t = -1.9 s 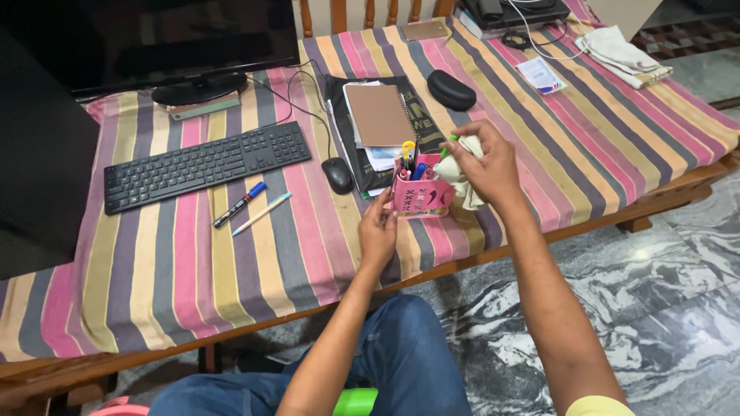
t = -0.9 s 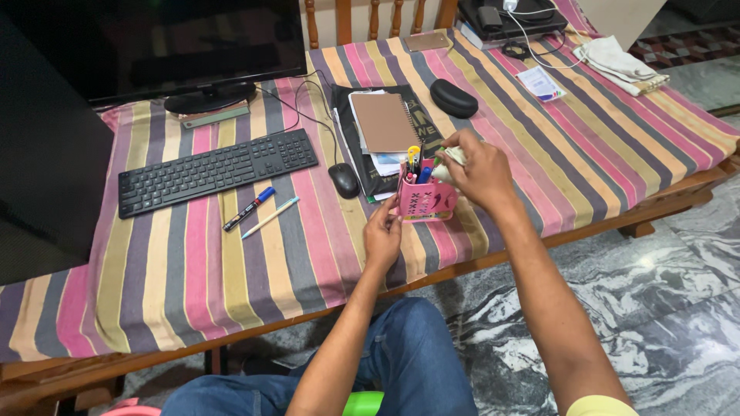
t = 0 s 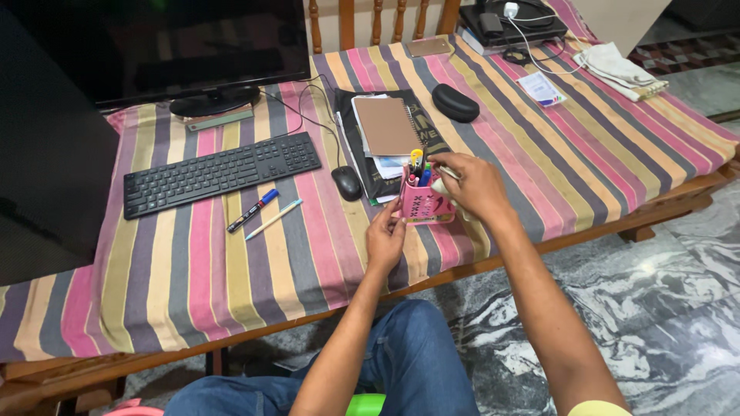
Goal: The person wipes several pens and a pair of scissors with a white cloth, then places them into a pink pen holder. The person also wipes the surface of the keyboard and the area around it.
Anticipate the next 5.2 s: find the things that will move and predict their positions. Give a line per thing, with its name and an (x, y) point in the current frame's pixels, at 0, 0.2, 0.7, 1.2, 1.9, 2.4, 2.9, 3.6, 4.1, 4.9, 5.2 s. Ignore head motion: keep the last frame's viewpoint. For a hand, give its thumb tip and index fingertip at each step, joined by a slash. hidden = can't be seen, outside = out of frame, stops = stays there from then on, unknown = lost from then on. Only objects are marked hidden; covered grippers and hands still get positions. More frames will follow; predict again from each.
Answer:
white wiping cloth: (443, 185) (439, 189) (453, 231) (339, 254) (349, 232) (292, 226) (296, 275) (299, 285) (323, 294) (344, 270) (332, 272)
cream pen with light blue cap: (273, 220) (273, 220) (273, 220) (273, 220) (289, 210) (303, 264) (304, 232) (306, 232) (297, 235) (308, 242) (325, 253)
left hand: (403, 221)/(398, 197) (404, 221)/(397, 195) (388, 220)/(384, 210) (325, 237)/(323, 226) (280, 224)/(279, 222) (294, 250)/(306, 239) (290, 251)/(302, 233) (297, 251)/(309, 236) (300, 248)/(305, 240) (304, 254)/(313, 234) (313, 263)/(324, 242)
right hand: (442, 174)/(433, 159) (440, 176)/(428, 163) (455, 196)/(464, 183) (341, 250)/(339, 237) (354, 225)/(346, 220) (312, 234)/(288, 209) (310, 280)/(291, 254) (312, 289)/(294, 268) (315, 271)/(317, 262) (344, 271)/(343, 254) (339, 275)/(318, 254)

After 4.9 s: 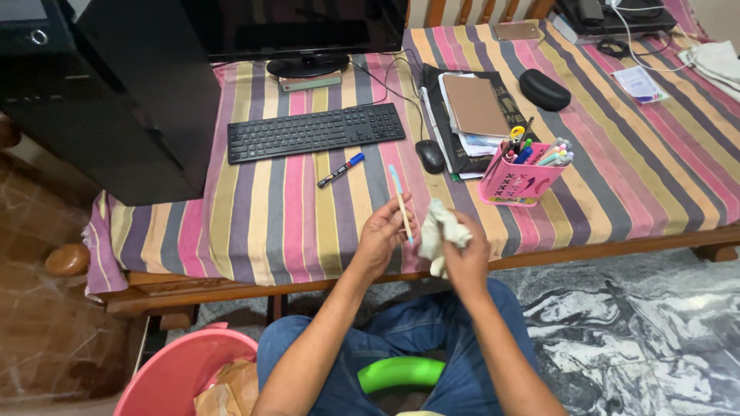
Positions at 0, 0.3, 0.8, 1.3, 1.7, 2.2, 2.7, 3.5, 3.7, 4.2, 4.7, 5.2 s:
white wiping cloth: (441, 233) (431, 233) (442, 194) (434, 217) (442, 251) (543, 252) (653, 153) (601, 120) (593, 123) (584, 126) (579, 131) (587, 132)
cream pen with light blue cap: (401, 205) (415, 217) (415, 215) (408, 216) (413, 219) (509, 222) (620, 142) (560, 124) (552, 130) (551, 135) (553, 138) (552, 131)
left hand: (403, 213)/(411, 197) (409, 223)/(419, 206) (410, 220)/(419, 207) (402, 223)/(411, 204) (406, 224)/(415, 211) (499, 233)/(504, 226) (516, 198)/(511, 187) (499, 192)/(495, 165) stops
right hand: (441, 234)/(442, 218) (435, 237)/(421, 214) (446, 208)/(437, 178) (450, 223)/(445, 186) (447, 242)/(437, 230) (534, 217)/(533, 208) (645, 124)/(654, 108) (574, 105)/(571, 98) (563, 112)/(559, 101) (556, 116)/(556, 106) (554, 124)/(555, 114) (564, 118)/(568, 111)

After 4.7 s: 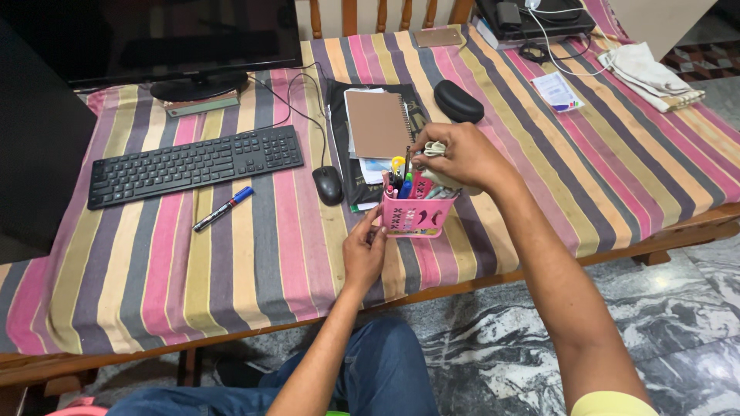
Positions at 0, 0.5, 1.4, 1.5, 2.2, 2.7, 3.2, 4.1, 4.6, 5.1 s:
white wiping cloth: (441, 170) (451, 170) (472, 177) (464, 203) (416, 261) (376, 297) (334, 279) (337, 269) (270, 296) (282, 279)
black marker with blue cap: (223, 208) (223, 208) (223, 208) (223, 208) (223, 208) (223, 208) (232, 213) (304, 242) (319, 244) (307, 272)
left hand: (384, 230)/(379, 204) (383, 230)/(378, 205) (396, 233)/(374, 202) (400, 235)/(368, 200) (392, 225)/(378, 172) (362, 282)/(365, 263) (241, 228)/(229, 210) (269, 274)/(282, 270) (278, 292)/(284, 275) (285, 297)/(283, 277)
right hand: (412, 163)/(414, 151) (424, 155)/(430, 146) (445, 169)/(446, 153) (443, 196)/(447, 163) (400, 243)/(417, 179) (376, 253)/(386, 237) (344, 262)/(332, 253) (336, 263)/(343, 247) (276, 301)/(257, 275) (289, 285)/(280, 260)

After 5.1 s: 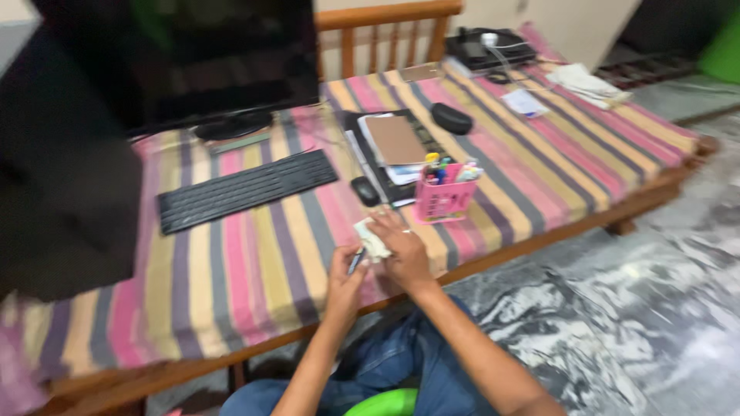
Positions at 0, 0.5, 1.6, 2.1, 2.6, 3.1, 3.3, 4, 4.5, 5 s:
white wiping cloth: (371, 239) (401, 233) (599, 272) (669, 302) (655, 292) (627, 292) (587, 300) (613, 278) (600, 340) (556, 298)
black marker with blue cap: (357, 259) (374, 241) (570, 267) (625, 297) (622, 283) (596, 271) (563, 276) (563, 278) (523, 255) (514, 247)
left hand: (363, 264)/(359, 249) (366, 265)/(367, 252) (562, 276)/(578, 281) (624, 304)/(638, 325) (607, 308)/(608, 313) (579, 289)/(559, 280) (596, 254)/(603, 257) (581, 245)/(587, 252) (541, 228)/(538, 235) (530, 236)/(525, 233)
right hand: (376, 245)/(369, 224) (405, 235)/(401, 209) (599, 282)/(619, 255) (685, 295)/(708, 274) (670, 280)/(679, 258) (603, 280)/(613, 263) (581, 289)/(593, 270) (602, 276)/(611, 251) (599, 326)/(584, 316) (563, 289)/(574, 264)

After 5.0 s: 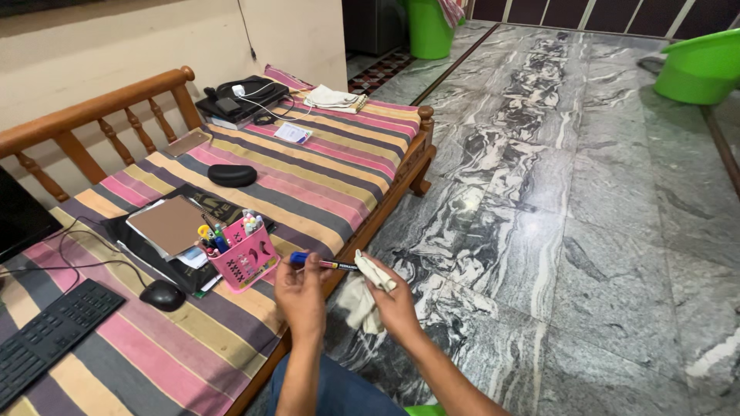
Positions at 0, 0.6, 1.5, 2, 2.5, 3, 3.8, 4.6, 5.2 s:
white wiping cloth: (365, 291) (388, 273) (332, 302) (281, 312) (226, 337) (216, 341) (184, 355) (255, 322) (181, 344)
black marker with blue cap: (325, 263) (362, 258) (315, 278) (239, 343) (234, 339) (226, 334) (211, 340) (190, 345) (213, 372)
left hand: (311, 257)/(309, 255) (367, 261)/(363, 251) (310, 295)/(304, 260) (237, 356)/(228, 338) (223, 331)/(224, 308) (207, 330)/(209, 306) (193, 336)/(185, 310) (161, 339)/(165, 316) (175, 343)/(182, 319)
right hand: (366, 281)/(363, 255) (385, 259)/(384, 252) (340, 299)/(324, 274) (281, 312)/(275, 288) (248, 348)/(211, 326) (236, 353)/(203, 321) (214, 363)/(161, 349) (254, 312)/(245, 307) (195, 353)/(169, 327)

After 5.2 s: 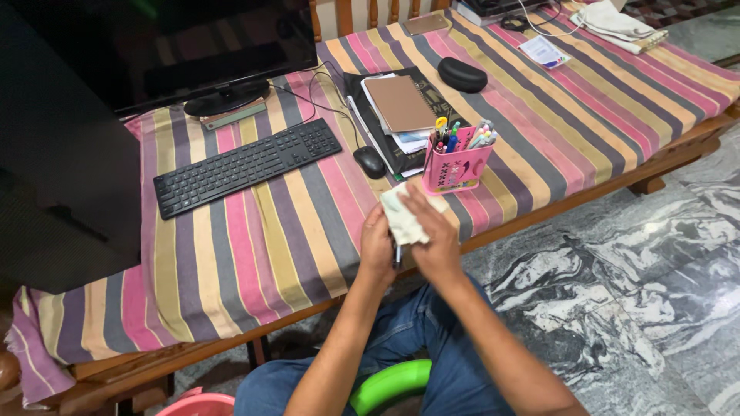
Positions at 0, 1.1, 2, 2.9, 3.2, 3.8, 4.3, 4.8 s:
white wiping cloth: (406, 215) (397, 280) (543, 177) (504, 112) (502, 120) (529, 154) (526, 168) (521, 174)
black marker with blue cap: (398, 248) (375, 212) (518, 164) (476, 115) (474, 124) (482, 121) stops
left hand: (390, 210)/(399, 193) (359, 197)/(371, 180) (467, 192)/(465, 189) (453, 190)/(440, 171) (453, 190)/(440, 172) (506, 181)/(496, 155) (511, 171)/(500, 151) (505, 175)/(502, 146)
right hand: (409, 229)/(407, 196) (405, 286)/(395, 261) (532, 152)/(542, 131) (484, 110)/(478, 96) (482, 117)/(473, 107) (512, 145)/(507, 121) (505, 149)/(499, 115) (497, 164)/(496, 115)

